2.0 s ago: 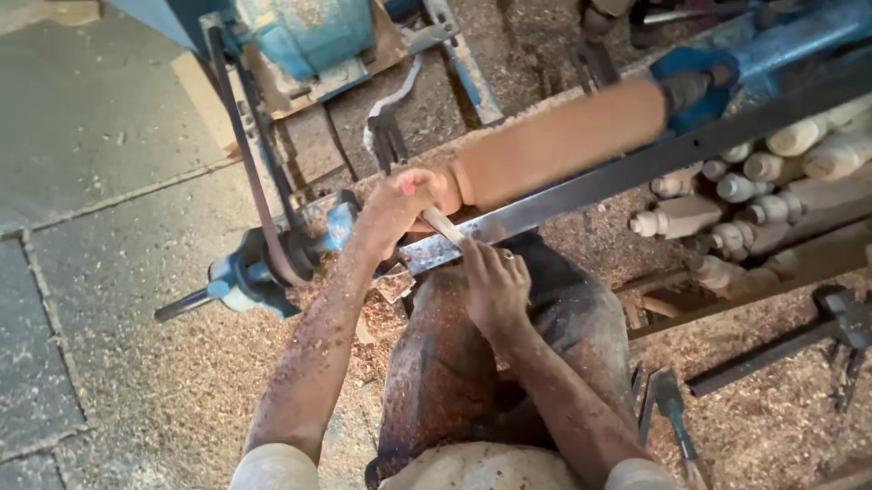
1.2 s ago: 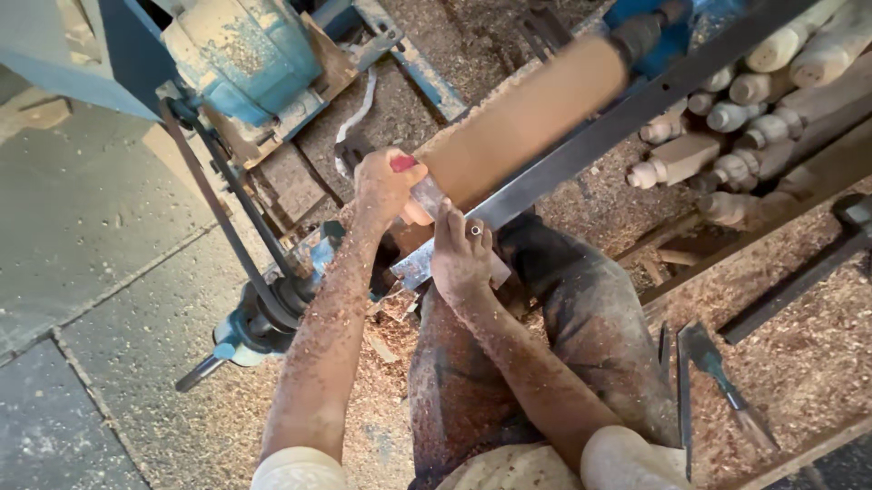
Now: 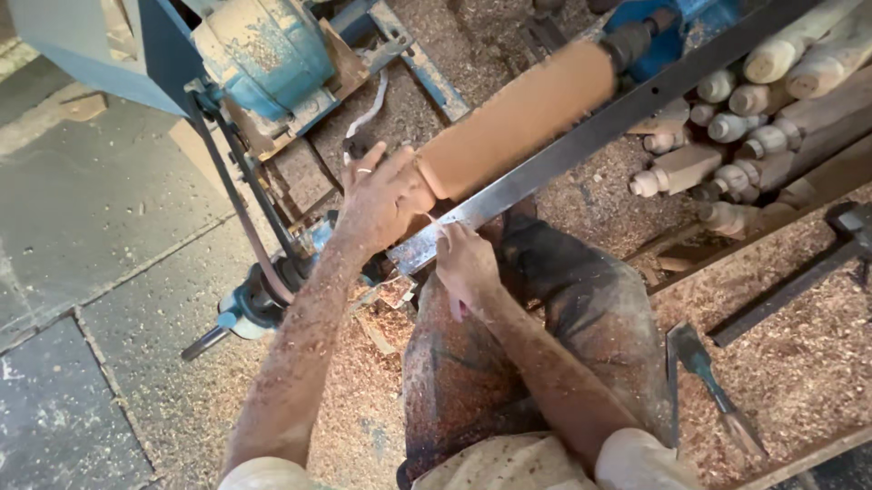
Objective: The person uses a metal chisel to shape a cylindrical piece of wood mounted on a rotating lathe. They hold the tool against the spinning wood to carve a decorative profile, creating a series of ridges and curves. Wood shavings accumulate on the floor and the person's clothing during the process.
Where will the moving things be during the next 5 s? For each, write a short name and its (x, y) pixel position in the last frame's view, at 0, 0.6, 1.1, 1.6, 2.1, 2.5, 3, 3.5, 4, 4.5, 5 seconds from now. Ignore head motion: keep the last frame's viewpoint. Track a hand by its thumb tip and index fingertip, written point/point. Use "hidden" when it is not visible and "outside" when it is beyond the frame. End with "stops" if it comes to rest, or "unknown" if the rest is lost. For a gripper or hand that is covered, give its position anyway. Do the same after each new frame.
reddish sandpaper strip: (435, 222) (438, 205) (439, 203) (445, 199) (440, 193) (432, 187) (423, 176) (421, 191) (415, 196) (417, 204) (428, 195)
left hand: (416, 197)/(414, 175) (417, 186)/(416, 182) (420, 189)/(419, 180) (423, 186)/(419, 177) (415, 176)/(409, 159) (416, 172)/(401, 153) (405, 159)/(393, 148) (413, 176)/(415, 167) (405, 178)/(409, 175) (404, 174)/(409, 175) (415, 194)/(412, 180)
right hand: (443, 240)/(443, 230) (437, 213)/(442, 222) (438, 208)/(442, 218) (444, 205)/(447, 216) (445, 219)/(446, 208) (441, 212)/(443, 211) (441, 216)/(441, 206) (433, 232)/(431, 198) (429, 231)/(427, 198) (433, 236)/(430, 203) (438, 228)/(431, 208)

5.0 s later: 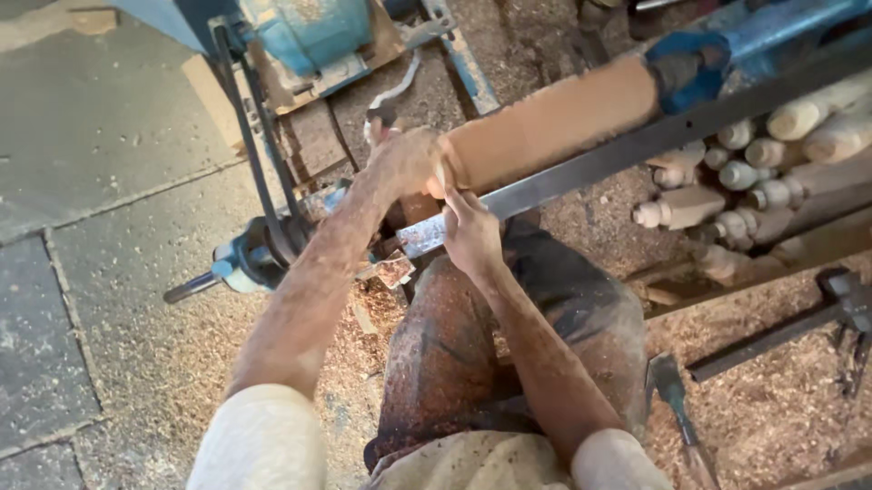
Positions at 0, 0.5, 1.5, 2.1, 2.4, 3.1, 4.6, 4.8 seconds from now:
reddish sandpaper strip: (446, 177) (443, 182) (459, 176) (439, 179) (446, 178) (453, 172) (418, 184) (418, 184)
left hand: (431, 173)/(431, 159) (427, 157)/(435, 153) (443, 146)/(436, 151) (428, 159)/(426, 160) (439, 155)/(435, 155) (443, 149)/(440, 142) (422, 173)/(418, 161) (420, 175)/(418, 161)
right hand: (450, 211)/(448, 189) (445, 198)/(458, 202) (453, 194)/(463, 205) (436, 194)/(448, 202) (441, 192)/(453, 202) (454, 187)/(466, 193) (426, 220)/(428, 188) (426, 222)/(428, 187)

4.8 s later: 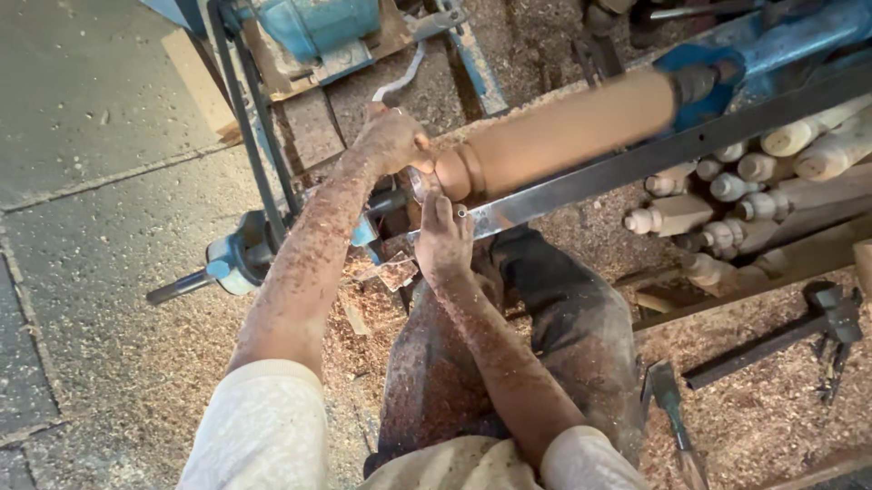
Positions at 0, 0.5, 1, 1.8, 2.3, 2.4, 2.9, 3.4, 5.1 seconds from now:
reddish sandpaper strip: (424, 182) (420, 186) (445, 172) (456, 173) (447, 172) (445, 174) (455, 167) (448, 177) (674, 268)
left hand: (426, 173)/(423, 159) (424, 174)/(419, 159) (434, 147)/(440, 146) (461, 168)/(455, 167) (448, 142)/(447, 148) (446, 142)/(446, 137) (447, 144)/(444, 143) (439, 154)/(433, 146) (392, 240)/(401, 246)
right hand: (430, 221)/(437, 187) (434, 221)/(436, 196) (443, 194)/(452, 195) (456, 206)/(464, 173) (452, 210)/(460, 176) (450, 212)/(458, 178) (457, 208)/(462, 177) (455, 208)/(455, 188) (640, 338)/(655, 333)

